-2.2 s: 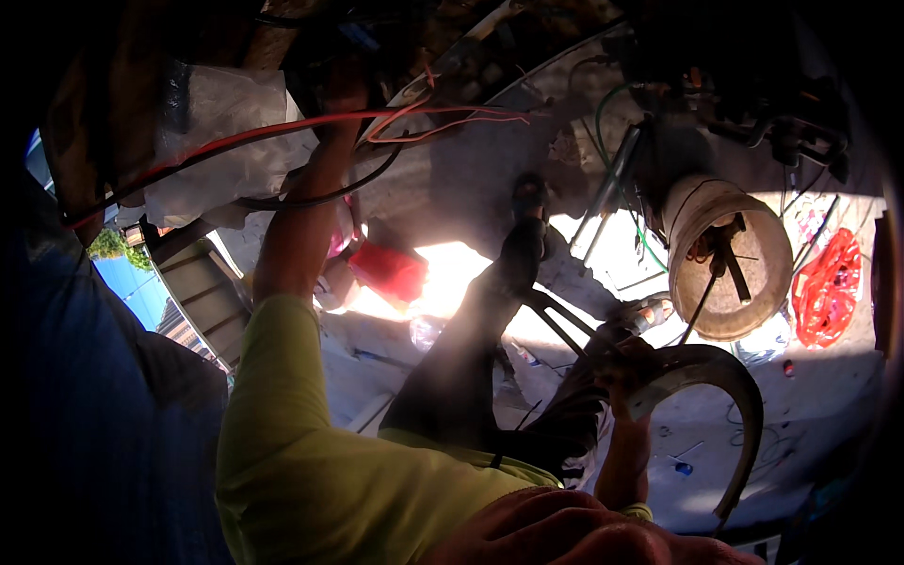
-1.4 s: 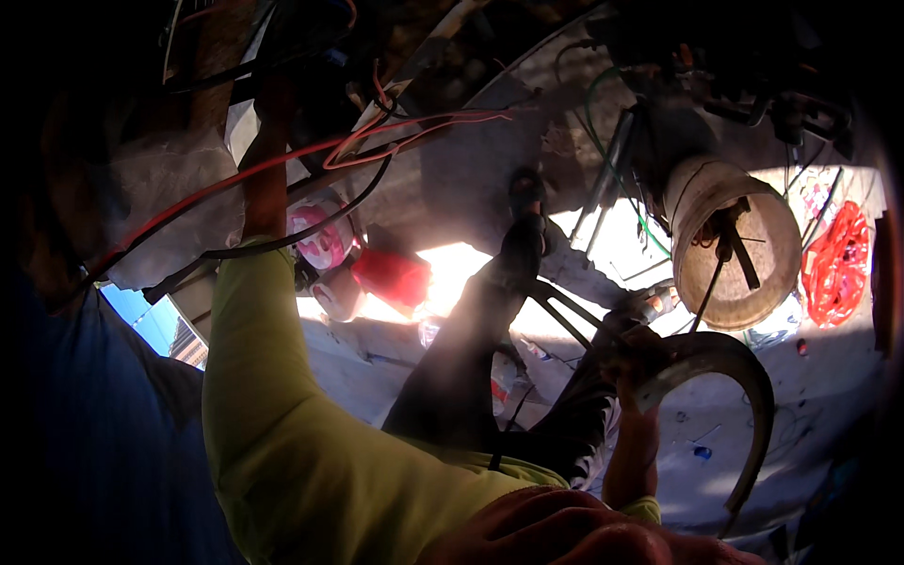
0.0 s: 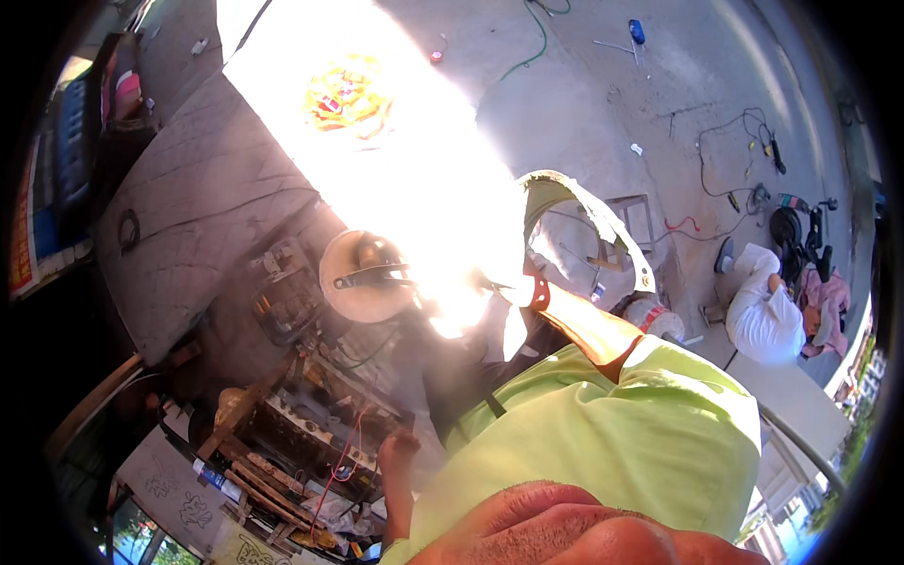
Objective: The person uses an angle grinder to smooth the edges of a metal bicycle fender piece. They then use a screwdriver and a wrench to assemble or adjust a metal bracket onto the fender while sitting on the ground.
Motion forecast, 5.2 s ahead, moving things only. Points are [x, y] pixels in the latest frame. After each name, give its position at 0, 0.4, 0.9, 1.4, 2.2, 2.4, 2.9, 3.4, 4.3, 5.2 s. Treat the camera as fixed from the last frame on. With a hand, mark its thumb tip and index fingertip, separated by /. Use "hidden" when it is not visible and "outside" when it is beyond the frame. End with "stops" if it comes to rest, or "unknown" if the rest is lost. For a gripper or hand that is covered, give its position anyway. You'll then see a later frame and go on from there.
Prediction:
curved pale green metal fender: [589, 205] [749, 142] [782, 188] [790, 171] [817, 158] [822, 156] [828, 169] [820, 180] [768, 176] [775, 170]
black slotted metal bracket: hidden [632, 107] [708, 92] [743, 76] [798, 105] [805, 109] [820, 128] [819, 155] [774, 162] [779, 157]
small rusty scribing tool: hidden hidden hidden outside outside outside [805, 82] [823, 135] [777, 153] [781, 148]
left hand: [401, 436]/[404, 428] [431, 281]/[426, 277] [388, 142]/[379, 149] outside outside [729, 6]/[727, 5] [805, 86]/[805, 88] [822, 137]/[823, 140] [776, 152]/[774, 151] [780, 147]/[779, 148]
right hand: [483, 274]/[478, 269] [670, 136]/[661, 137] [730, 135]/[722, 138] [741, 102]/[740, 107] [799, 119]/[795, 118] [806, 119]/[802, 118] [818, 137]/[817, 136] [816, 154]/[814, 154] [768, 160]/[766, 162] [774, 155]/[771, 158]

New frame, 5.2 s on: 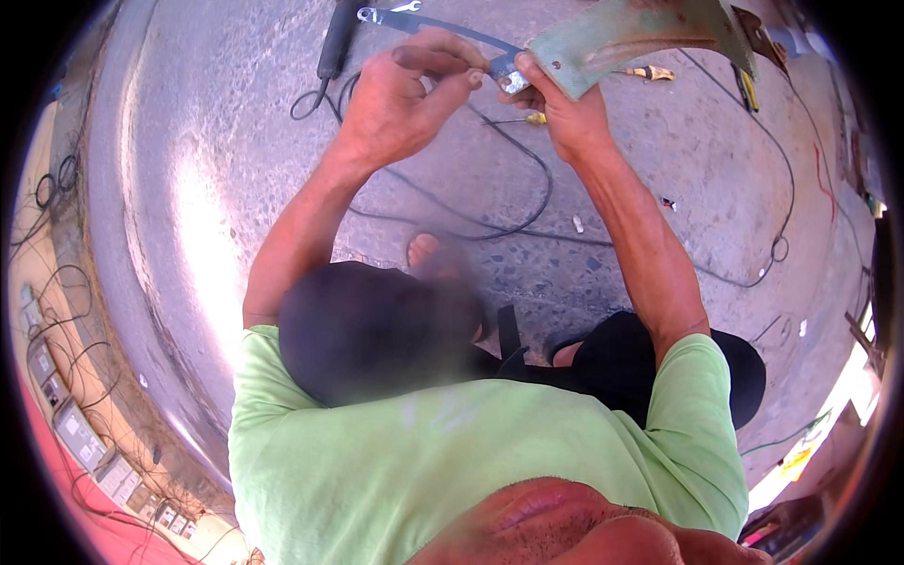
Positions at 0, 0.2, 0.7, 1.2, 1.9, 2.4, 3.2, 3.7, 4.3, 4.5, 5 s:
curved pale green metal fender: [650, 24] [640, 21] [618, 17] [609, 23] [605, 28] stops
black slotted metal bracket: [441, 31] [439, 34] [433, 41] [435, 42] [429, 45] stops
small rusty scribing tool: [452, 68] [449, 67] [458, 73] [469, 75] stops
right hand: [521, 58]/[521, 54] [514, 59]/[519, 53] [506, 64]/[511, 58] [508, 65]/[512, 57] [508, 65]/[512, 60] [506, 66]/[510, 61] stops

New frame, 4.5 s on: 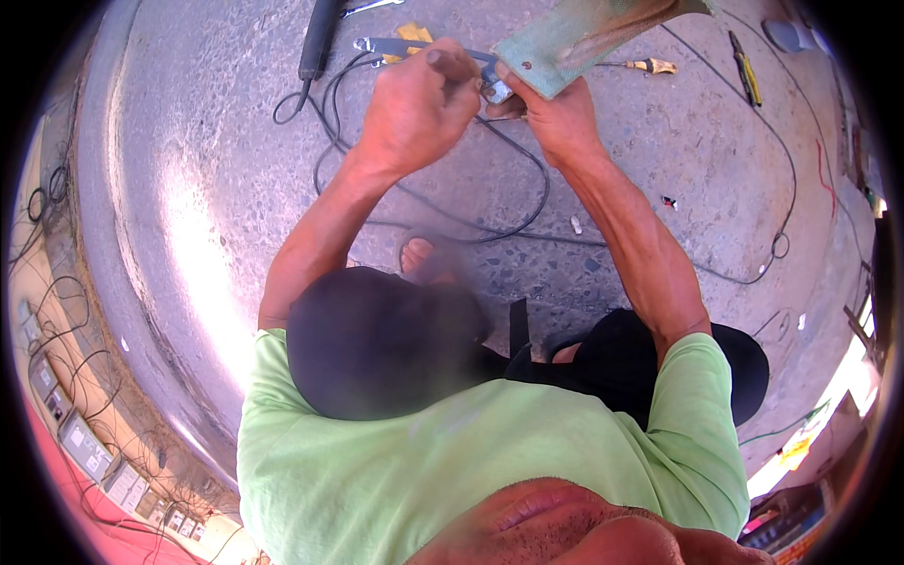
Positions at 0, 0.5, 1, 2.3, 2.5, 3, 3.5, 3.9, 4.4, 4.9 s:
curved pale green metal fender: [600, 24] [601, 24] [603, 24] [586, 14] [573, 15] [567, 17] [548, 25] [541, 30] [534, 53] [530, 60]
black slotted metal bracket: [407, 48] [409, 48] [409, 47] [460, 100] [447, 112] [417, 113] [425, 144] [425, 152] stops
small rusty scribing tool: [456, 69] [457, 74] [457, 76] [477, 56] [473, 65] [373, 40] [415, 73] [468, 77] [480, 89] [480, 83]
left hand: [471, 80]/[467, 75] [474, 83]/[469, 77] [471, 82]/[470, 76] [457, 55]/[445, 58] [466, 53]/[460, 52] [364, 41]/[369, 21] [426, 88]/[428, 78] [481, 113]/[486, 94] [489, 123]/[493, 119] [489, 119]/[498, 110]
right hand: [497, 66]/[499, 62] [497, 68]/[501, 65] [498, 67]/[501, 64] [502, 78]/[497, 73] [496, 98]/[492, 93] [498, 98]/[498, 94] [490, 124]/[493, 113] [491, 130]/[485, 108] stops

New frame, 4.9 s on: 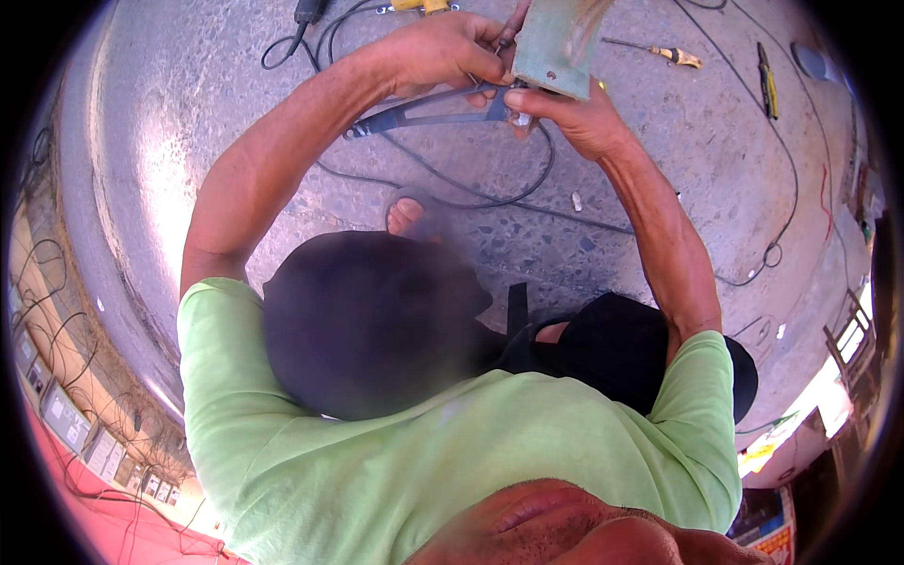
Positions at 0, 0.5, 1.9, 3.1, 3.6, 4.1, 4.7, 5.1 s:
curved pale green metal fender: [562, 24] [558, 25] [522, 3] [577, 31] [576, 24] [573, 32] [565, 50] [540, 37]
black slotted metal bracket: [431, 109] [427, 108] [430, 153] [421, 107] [429, 98] [421, 112] [431, 113] [429, 113]
small rusty scribing tool: [503, 40] [490, 35] [481, 180] stops
left hand: [508, 79]/[517, 71] [494, 63]/[503, 53] outside [465, 76]/[459, 99] [465, 68]/[455, 89] [456, 100]/[465, 104] [469, 128]/[471, 124] [468, 126]/[465, 123]
right hand: [510, 97]/[501, 69] [504, 96]/[498, 72] [476, 131]/[483, 128] [520, 80]/[511, 80] [526, 58]/[517, 81] [522, 74]/[505, 86] [509, 80]/[498, 88] [504, 68]/[487, 100]

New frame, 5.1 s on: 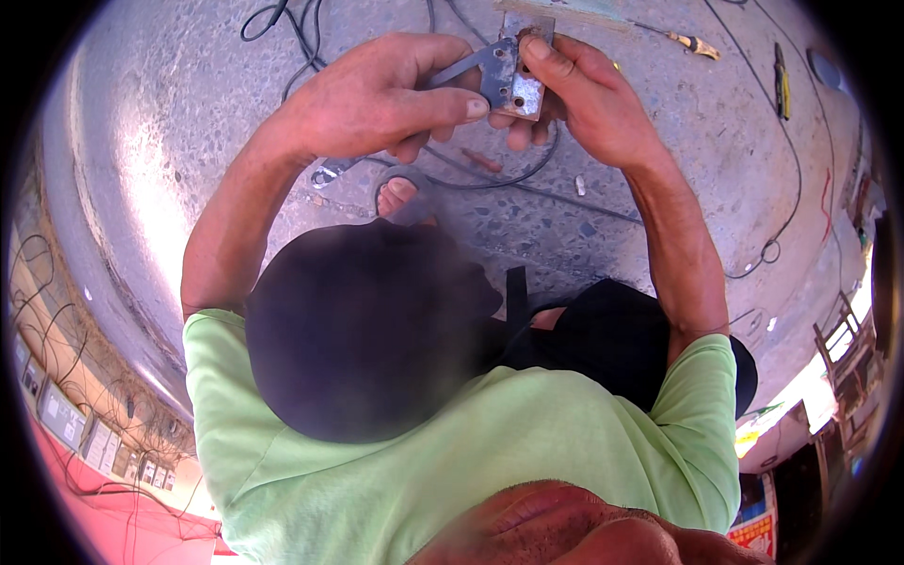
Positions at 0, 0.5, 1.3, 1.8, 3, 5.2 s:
curved pale green metal fender: [568, 11] [570, 36] [579, 43] [485, 38] [508, 36] [508, 40]
black slotted metal bracket: [431, 89] [424, 97] [416, 92] [412, 102] [407, 107] [401, 124]
left hand: [478, 107]/[472, 102] [463, 118]/[458, 114] [450, 112]/[437, 109] [450, 113]/[433, 119] [449, 111]/[433, 118] [444, 124]/[433, 135]
right hand: [525, 43]/[498, 76] [500, 130]/[494, 97] [493, 123]/[501, 97] [488, 120]/[489, 112] [483, 114]/[485, 102] [463, 127]/[460, 108]

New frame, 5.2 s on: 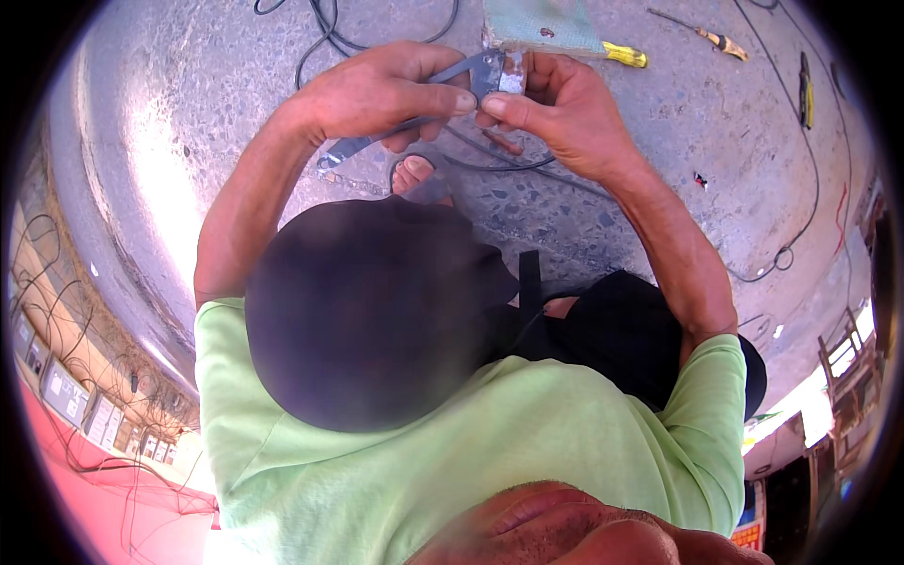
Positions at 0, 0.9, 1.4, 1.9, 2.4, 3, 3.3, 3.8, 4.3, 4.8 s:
curved pale green metal fender: [540, 20] [537, 29] [539, 32] [538, 35] [542, 34] [546, 37] stops
right hand: [489, 106]/[486, 86] [486, 114]/[484, 94] [489, 117]/[485, 102] [493, 125]/[480, 88] [494, 120]/[481, 87] [489, 118]/[482, 89] stops

